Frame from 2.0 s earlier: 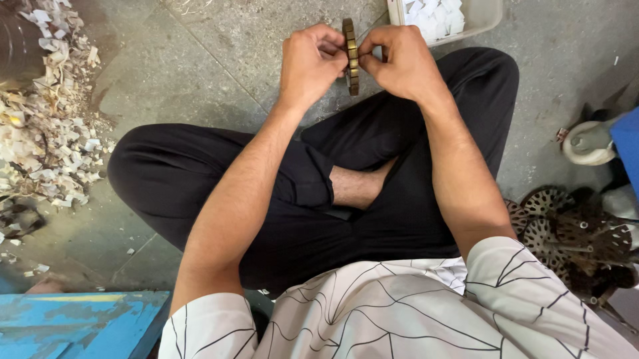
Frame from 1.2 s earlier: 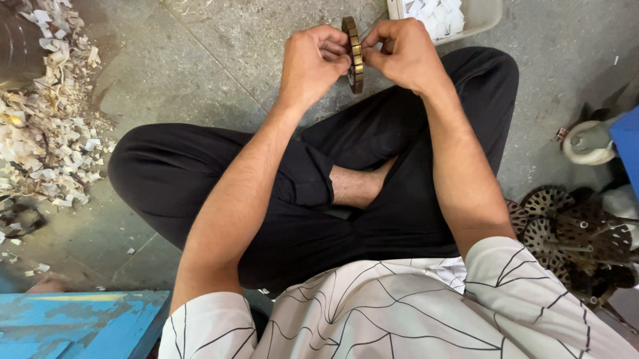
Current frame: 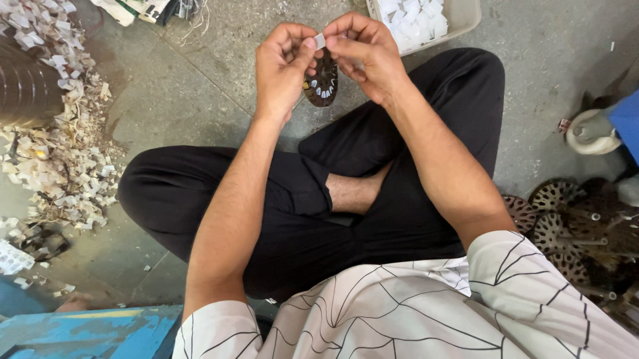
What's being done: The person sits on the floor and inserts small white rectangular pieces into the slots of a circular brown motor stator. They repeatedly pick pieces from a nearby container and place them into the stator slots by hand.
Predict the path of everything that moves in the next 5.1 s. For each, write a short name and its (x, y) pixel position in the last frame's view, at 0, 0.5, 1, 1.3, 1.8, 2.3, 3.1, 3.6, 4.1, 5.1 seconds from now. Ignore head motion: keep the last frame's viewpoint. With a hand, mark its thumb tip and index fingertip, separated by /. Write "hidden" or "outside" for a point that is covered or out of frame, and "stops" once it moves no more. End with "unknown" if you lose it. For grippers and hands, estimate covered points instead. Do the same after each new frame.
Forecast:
round brown slotted motor stator: (321, 76) (322, 74) (321, 72) (322, 72) (318, 69) (313, 59) (314, 63) (315, 64) (321, 65) (321, 65)
small white insulation piece: (319, 41) (322, 39) (323, 50) (319, 54) (325, 42) (308, 52) (308, 57) (310, 61) hidden hidden
left hand: (313, 40)/(315, 36) (320, 43)/(317, 39) (315, 50)/(315, 55) (318, 53)/(310, 59) (310, 54)/(305, 53) (293, 44)/(295, 41) (292, 54)/(297, 47) (296, 66)/(295, 48) (302, 71)/(304, 49) (301, 40)/(304, 42)
right hand: (329, 40)/(329, 35) (329, 36)/(332, 35) (328, 49)/(333, 49) (322, 56)/(320, 46) (331, 47)/(330, 33) (315, 55)/(313, 45) (318, 59)/(318, 52) (314, 62)/(313, 53) (325, 64)/(322, 57) (330, 24)/(326, 33)

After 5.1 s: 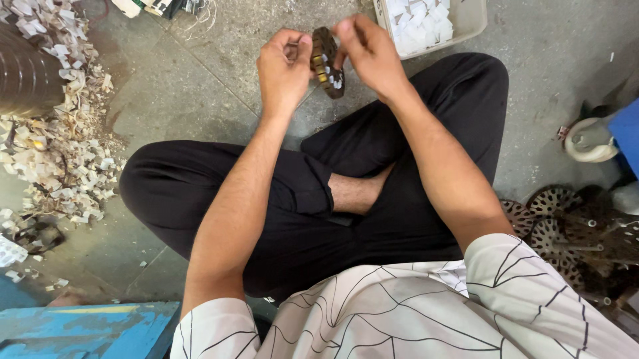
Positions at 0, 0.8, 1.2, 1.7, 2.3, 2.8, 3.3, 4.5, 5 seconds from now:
left hand: (308, 37)/(311, 40) (316, 33)/(315, 24) (326, 37)/(324, 31) (329, 42)/(327, 40) (325, 45)/(321, 37) (312, 43)/(307, 37) (299, 42)/(302, 41) (293, 56)/(296, 29) (331, 44)/(330, 42)
right hand: (338, 22)/(334, 31) (335, 26)/(330, 26) (336, 31)/(337, 28) (335, 38)/(340, 36) (341, 35)/(341, 23) (327, 47)/(326, 38) (323, 49)/(320, 43) (315, 37)/(316, 32) (359, 2)/(328, 9)

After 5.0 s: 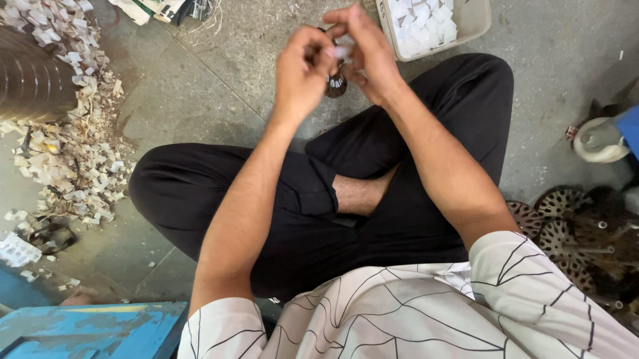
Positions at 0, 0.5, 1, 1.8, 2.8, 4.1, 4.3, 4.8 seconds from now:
round brown slotted motor stator: (332, 64) (329, 62) (331, 63) (327, 65) (326, 60) (331, 64) (347, 64) (341, 65)
small white insulation piece: (339, 52) (327, 38) (332, 36) (334, 47) hidden hidden hidden hidden
left hand: (332, 50)/(331, 49) (323, 43)/(319, 38) (329, 37)/(325, 37) (323, 50)/(312, 32) (308, 54)/(308, 46) (312, 72)/(313, 51) (336, 73)/(339, 50) (333, 72)/(333, 54)
right hand: (357, 11)/(329, 17) (332, 37)/(334, 34) (336, 36)/(340, 34) (338, 49)/(338, 36) (330, 59)/(327, 53) (336, 65)/(333, 58) (361, 64)/(359, 58) (350, 66)/(350, 61)

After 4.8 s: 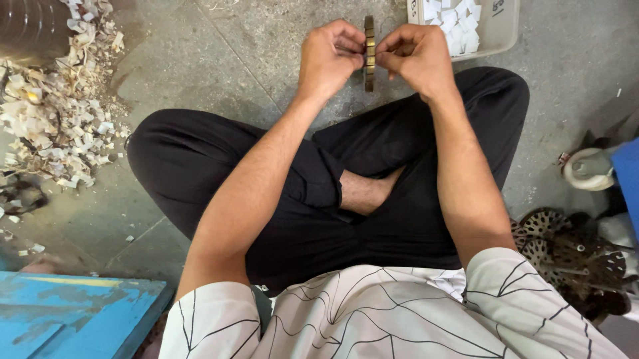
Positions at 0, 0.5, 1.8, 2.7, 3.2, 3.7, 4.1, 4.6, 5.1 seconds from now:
round brown slotted motor stator: (369, 54) (363, 38) (366, 40) (365, 37) (357, 42) (358, 52) (360, 51) (359, 53) (362, 60)
small white insulation piece: hidden hidden (367, 32) (363, 39) (362, 30) (360, 36) (359, 41) (357, 44) hidden
left hand: (359, 59)/(363, 41) (387, 70)/(388, 52) (360, 23)/(364, 18) (363, 37)/(357, 39) (349, 49)/(343, 14) (345, 35)/(343, 24) (343, 35)/(343, 23) (345, 37)/(343, 28) (362, 43)/(346, 33)
right hand: (378, 56)/(380, 51) outside/(368, 4) (377, 31)/(380, 26) (365, 40)/(364, 33) (368, 33)/(370, 20) (364, 44)/(366, 37) (363, 45)/(367, 37) (362, 44)/(362, 44) (435, 37)/(463, 0)

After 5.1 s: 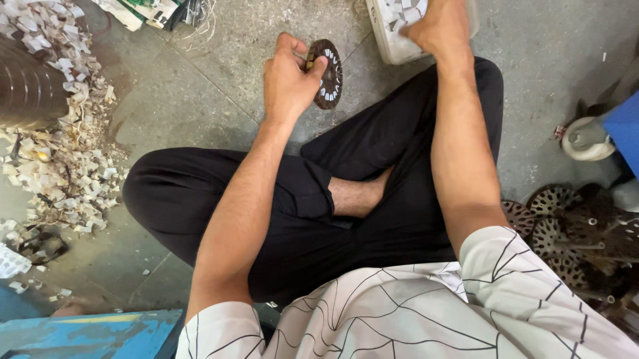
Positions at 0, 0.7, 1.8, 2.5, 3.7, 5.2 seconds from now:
round brown slotted motor stator: (324, 74) (321, 62) (322, 61) (322, 59) (323, 62) (315, 60)
small white insulation piece: hidden hidden hidden (318, 38) (321, 35) (314, 52)
left hand: (321, 58)/(304, 52) (300, 45)/(293, 43) (318, 47)/(312, 38) (310, 39)/(309, 36) (318, 38)/(315, 35) (302, 52)/(297, 39)
right hand: (396, 37)/outside (405, 10)/(414, 5) outside (338, 31)/(337, 27) (326, 38)/(329, 32) (321, 60)/(319, 41)

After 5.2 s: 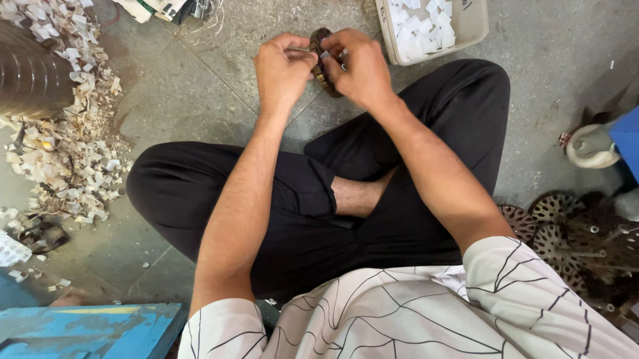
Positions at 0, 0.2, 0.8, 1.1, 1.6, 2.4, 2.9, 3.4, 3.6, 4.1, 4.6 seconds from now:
small white insulation piece: hidden hidden (349, 49) (344, 51) (332, 42) (334, 40) (329, 52) (330, 43) (326, 48) (326, 55) (326, 61)
left hand: (312, 55)/(308, 42) (311, 56)/(309, 42) (304, 64)/(307, 40) (336, 55)/(335, 44) (325, 42)/(324, 40) (330, 41)/(325, 37) (326, 51)/(322, 55) (321, 54)/(320, 35) (308, 56)/(309, 32) (311, 65)/(311, 45) (311, 67)/(312, 45)
right hand: (331, 63)/(330, 44) (333, 59)/(334, 51) (339, 61)/(333, 29) (347, 62)/(341, 11) (335, 63)/(335, 29) (339, 38)/(341, 38) (334, 52)/(340, 52) (337, 49)/(336, 36) (335, 53)/(333, 43) (329, 61)/(330, 51) (331, 60)/(331, 59)

